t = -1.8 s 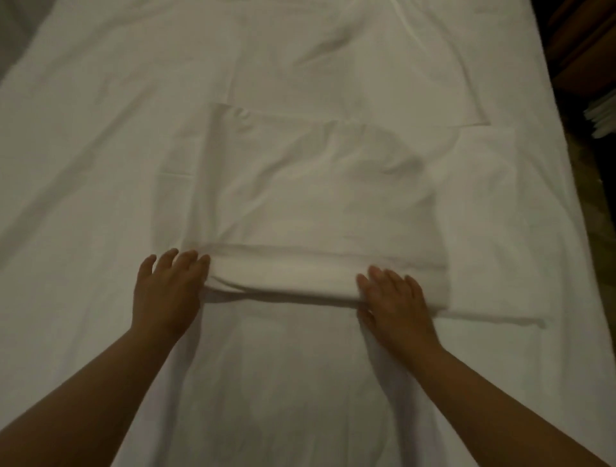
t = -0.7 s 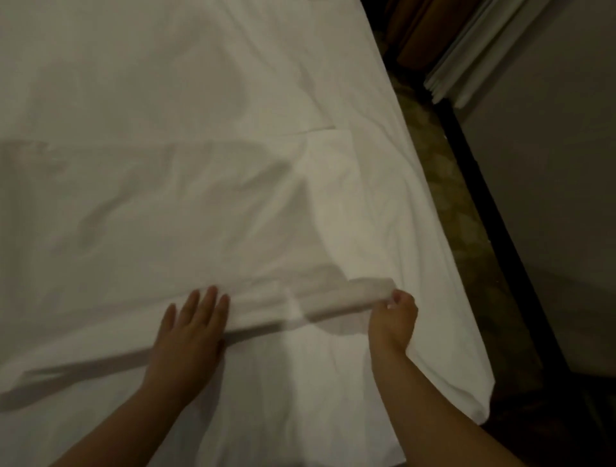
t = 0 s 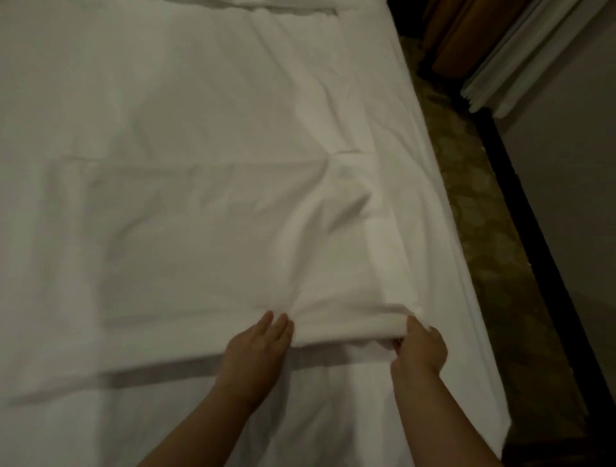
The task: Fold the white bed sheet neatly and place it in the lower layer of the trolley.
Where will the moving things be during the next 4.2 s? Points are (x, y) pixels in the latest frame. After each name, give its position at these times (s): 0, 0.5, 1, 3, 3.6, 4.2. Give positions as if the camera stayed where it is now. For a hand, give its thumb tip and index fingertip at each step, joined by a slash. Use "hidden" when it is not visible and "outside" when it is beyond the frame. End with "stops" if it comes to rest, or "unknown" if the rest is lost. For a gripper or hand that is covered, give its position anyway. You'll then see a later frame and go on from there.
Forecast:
white bed sheet: (231, 197) (216, 196) (203, 223) hidden (229, 195) (195, 274)
left hand: (271, 347)/(286, 328) (22, 375)/(46, 341) outside/(19, 408) unknown
right hand: (408, 320)/(410, 321) (347, 338)/(327, 294) (340, 396)/(350, 407) unknown

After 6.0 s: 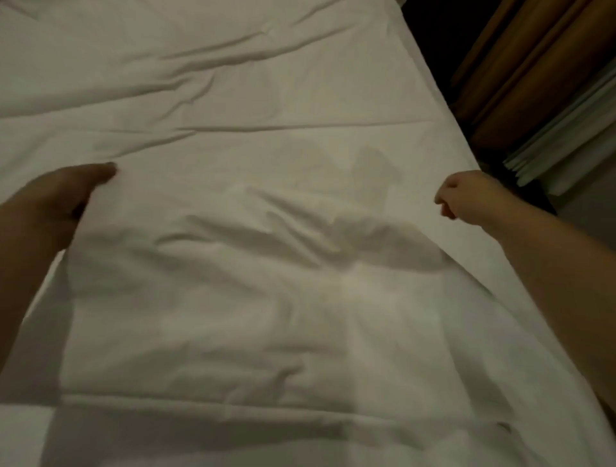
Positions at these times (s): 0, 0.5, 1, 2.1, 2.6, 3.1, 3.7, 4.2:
white bed sheet: (279, 308) (295, 337) (294, 258) (304, 260) (308, 237) (307, 217) (290, 329) (290, 329)
left hand: (118, 166)/(140, 179) (147, 364)/(134, 351) (148, 59)/(125, 87) (223, 202)/(221, 202) unknown
right hand: (436, 201)/(432, 205) (336, 421)/(338, 358) (385, 158)/(411, 115) (407, 215)/(392, 224) (406, 174)/(389, 175) (364, 151)/(377, 131) (397, 438)/(404, 395) outside

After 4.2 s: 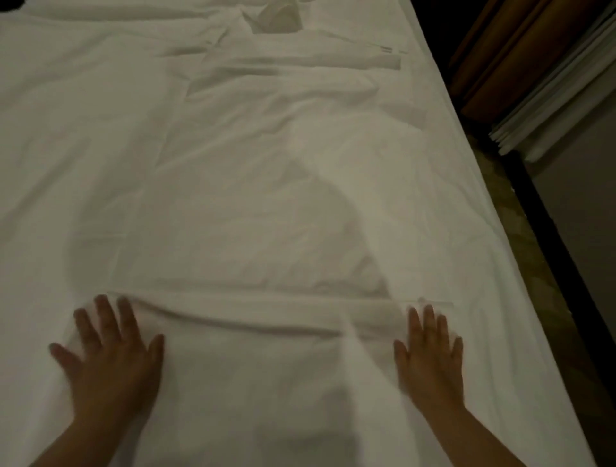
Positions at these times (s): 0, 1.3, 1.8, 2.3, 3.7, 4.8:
white bed sheet: (279, 246) (280, 304) (285, 310) (293, 321) (307, 202) (307, 202)
left hand: (155, 335)/(121, 308) outside unknown
right hand: (399, 337)/(412, 320) outside unknown

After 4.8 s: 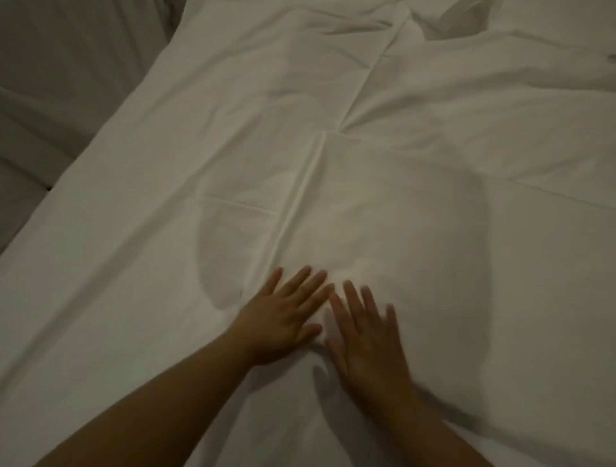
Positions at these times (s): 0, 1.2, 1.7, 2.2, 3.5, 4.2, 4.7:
white bed sheet: (462, 226) (450, 223) (452, 235) (464, 254) (440, 310) (433, 303) (446, 351)
right hand: (329, 327)/(338, 291) outside outside (546, 449)/(530, 438) outside outside outside

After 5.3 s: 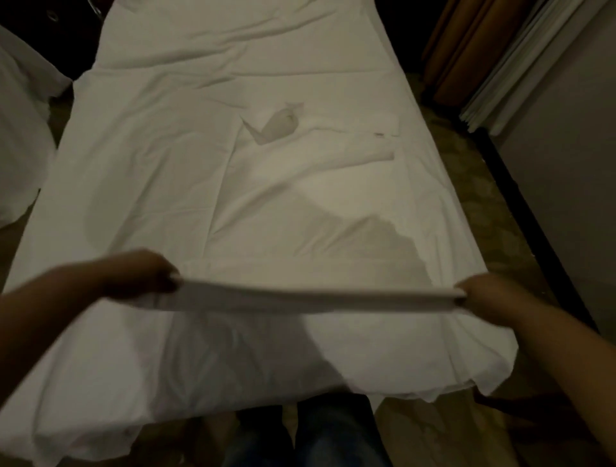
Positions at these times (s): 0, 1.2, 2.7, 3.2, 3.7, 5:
white bed sheet: (303, 246) (313, 184) hidden (314, 235) (312, 206) (310, 251)
left hand: (177, 286)/(172, 288) (288, 217)/(282, 215) unknown
right hand: (449, 297)/(447, 297) (315, 223)/(309, 210) unknown

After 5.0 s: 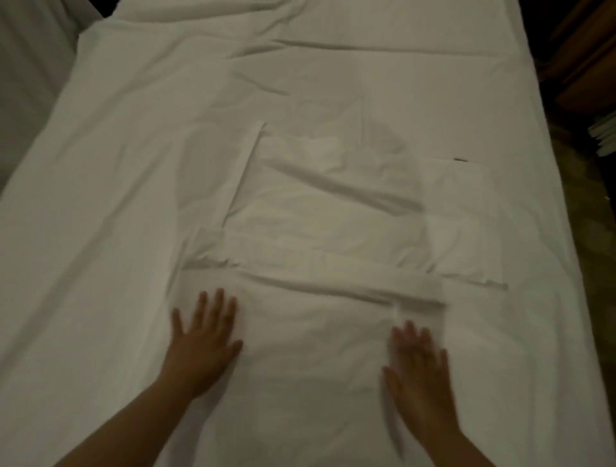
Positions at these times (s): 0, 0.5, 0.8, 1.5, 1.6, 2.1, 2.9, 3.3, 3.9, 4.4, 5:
white bed sheet: (332, 299) (332, 299) (337, 298) (337, 332) (334, 314) (341, 244) (332, 256) stops
left hand: (240, 336)/(224, 307) outside/(193, 428) (130, 466)/(150, 453) (117, 407)/(132, 382) (139, 312)/(147, 287) (230, 140)/(228, 142) (291, 250)/(274, 230) (256, 291)/(234, 273) (317, 216)/(313, 187) (191, 243)/(174, 241) (209, 271)/(208, 253)
right hand: (388, 356)/(398, 329) outside outside outside outside (506, 208)/(495, 206) (423, 286)/(440, 265) (425, 330)/(436, 307) (340, 229)/(344, 215) (232, 195)/(235, 173) (210, 253)/(212, 234)

